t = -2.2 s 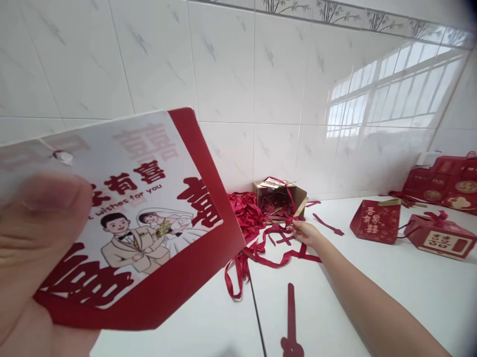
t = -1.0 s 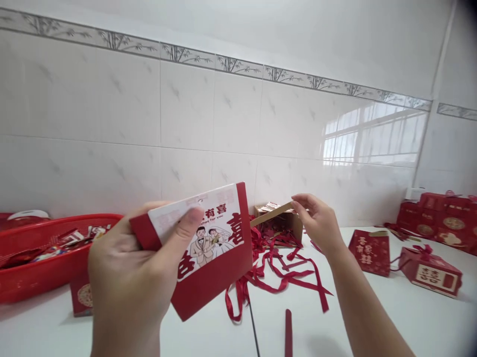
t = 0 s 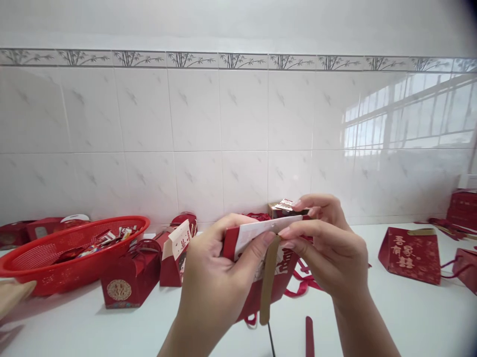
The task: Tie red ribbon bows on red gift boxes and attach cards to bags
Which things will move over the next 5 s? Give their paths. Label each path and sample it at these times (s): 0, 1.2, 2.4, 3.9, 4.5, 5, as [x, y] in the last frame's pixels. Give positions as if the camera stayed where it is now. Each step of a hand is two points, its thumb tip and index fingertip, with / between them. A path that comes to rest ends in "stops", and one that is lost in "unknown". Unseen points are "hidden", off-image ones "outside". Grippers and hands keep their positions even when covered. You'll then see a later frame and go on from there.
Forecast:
red and white gift box with wedding couple print: [261, 268] [297, 246] [300, 281] [286, 247] [299, 249] [304, 254]
gold strap handle: [269, 273] [285, 243] [264, 269] [256, 281] [287, 310] [296, 328]
left hand: [271, 232]/[267, 240] [285, 244]/[266, 217] [269, 243]/[271, 224] [277, 260]/[281, 255] [289, 279]/[313, 277] [291, 288]/[326, 287]
right hand: [287, 233]/[281, 240] [299, 207]/[313, 209] [291, 265]/[306, 242] [287, 255]/[312, 257] [296, 281]/[304, 262] [307, 283]/[314, 278]

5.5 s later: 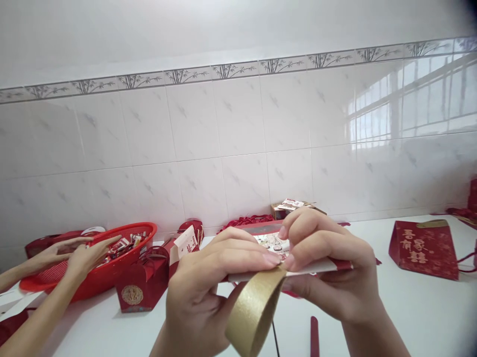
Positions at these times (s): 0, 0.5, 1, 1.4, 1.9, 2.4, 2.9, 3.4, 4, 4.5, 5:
red and white gift box with wedding couple print: [276, 253] [276, 248] [276, 249] [268, 256] [275, 261] [276, 265] [275, 266] [270, 264] [263, 256] [252, 267] [269, 272]
gold strap handle: [255, 310] [250, 292] [246, 297] [229, 314] [238, 281] [239, 275] [239, 265] [244, 238] [244, 230] [242, 222] [260, 223]
left hand: [265, 290]/[285, 266] [273, 280]/[278, 260] [264, 279]/[271, 268] [254, 286]/[252, 278] [255, 266]/[258, 261] [254, 263]/[257, 258] [256, 260]/[258, 258] [258, 249]/[269, 247] [250, 237]/[257, 239] [251, 232]/[254, 222] [233, 235]/[227, 223]
right hand: [283, 281]/[291, 277] [279, 274]/[289, 267] [279, 274]/[288, 272] [270, 284]/[274, 286] [267, 272]/[262, 245] [266, 273]/[253, 252] [263, 269]/[274, 265] [265, 252]/[275, 256] [264, 238]/[266, 241] [253, 234]/[255, 232] [270, 232]/[279, 241]

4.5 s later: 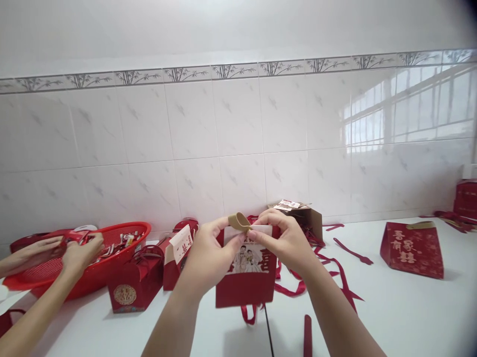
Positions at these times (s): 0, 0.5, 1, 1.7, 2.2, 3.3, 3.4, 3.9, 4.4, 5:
red and white gift box with wedding couple print: [247, 268] [264, 272] [342, 214] [378, 229] stops
gold strap handle: [239, 221] [256, 223] [365, 216] hidden hidden hidden hidden hidden hidden hidden
red strap with flower-shaped end: hidden hidden hidden hidden hidden hidden hidden hidden [229, 317] [229, 274]
long red satin ribbon: hidden hidden hidden hidden hidden [223, 327] [221, 327] [225, 317] [238, 348] [238, 348]
pile of red satin ribbons: [253, 221] [253, 221] [253, 221] [253, 221] [243, 237] [239, 251] stops
left hand: [247, 231]/[250, 221] [229, 234]/[224, 222] [238, 241]/[229, 226] [249, 245]/[239, 232] [228, 257]/[220, 252] [219, 288]/[226, 280] [216, 282]/[220, 276] [201, 287]/[202, 268] [216, 321]/[232, 316] [215, 289]/[222, 284]
right hand: [249, 232]/[252, 231] [267, 232]/[275, 241] [305, 206]/[300, 201] [275, 255]/[269, 250] [259, 263]/[263, 254] [239, 296]/[237, 283] [241, 303]/[240, 291] [264, 314]/[252, 316] [241, 331]/[238, 328] [256, 282]/[256, 281]

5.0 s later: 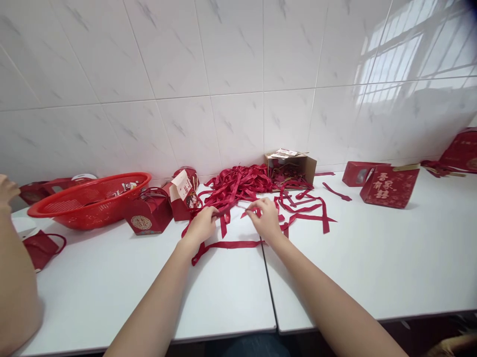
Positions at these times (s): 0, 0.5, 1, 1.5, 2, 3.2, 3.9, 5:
red strap with flower-shaped end: [225, 208] [234, 204] [240, 213] [224, 197] [236, 206] hidden hidden hidden
red strap with flower-shaped end: [250, 210] [245, 218] [245, 216] [251, 205] [241, 204] hidden hidden hidden
long red satin ribbon: [233, 244] [233, 244] [233, 244] [233, 244] [233, 244] [241, 225] [282, 223] outside
left hand: [214, 218]/[219, 215] [241, 216]/[238, 217] [242, 214]/[239, 220] [226, 204]/[223, 205] [238, 210]/[237, 215] [236, 228]/[233, 231] [260, 233]/[266, 227] outside

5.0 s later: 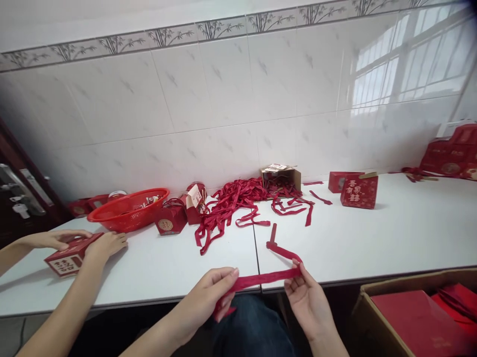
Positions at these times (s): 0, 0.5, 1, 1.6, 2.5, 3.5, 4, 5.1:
red strap with flower-shaped end: [320, 197] [320, 197] [320, 197] [320, 197] [320, 197] [320, 197] [317, 195] [330, 216]
long red satin ribbon: [262, 279] [213, 260] [181, 247] [196, 249] stops
short dark red strap: hidden hidden hidden [294, 201] [254, 208] [244, 221] [240, 221] hidden

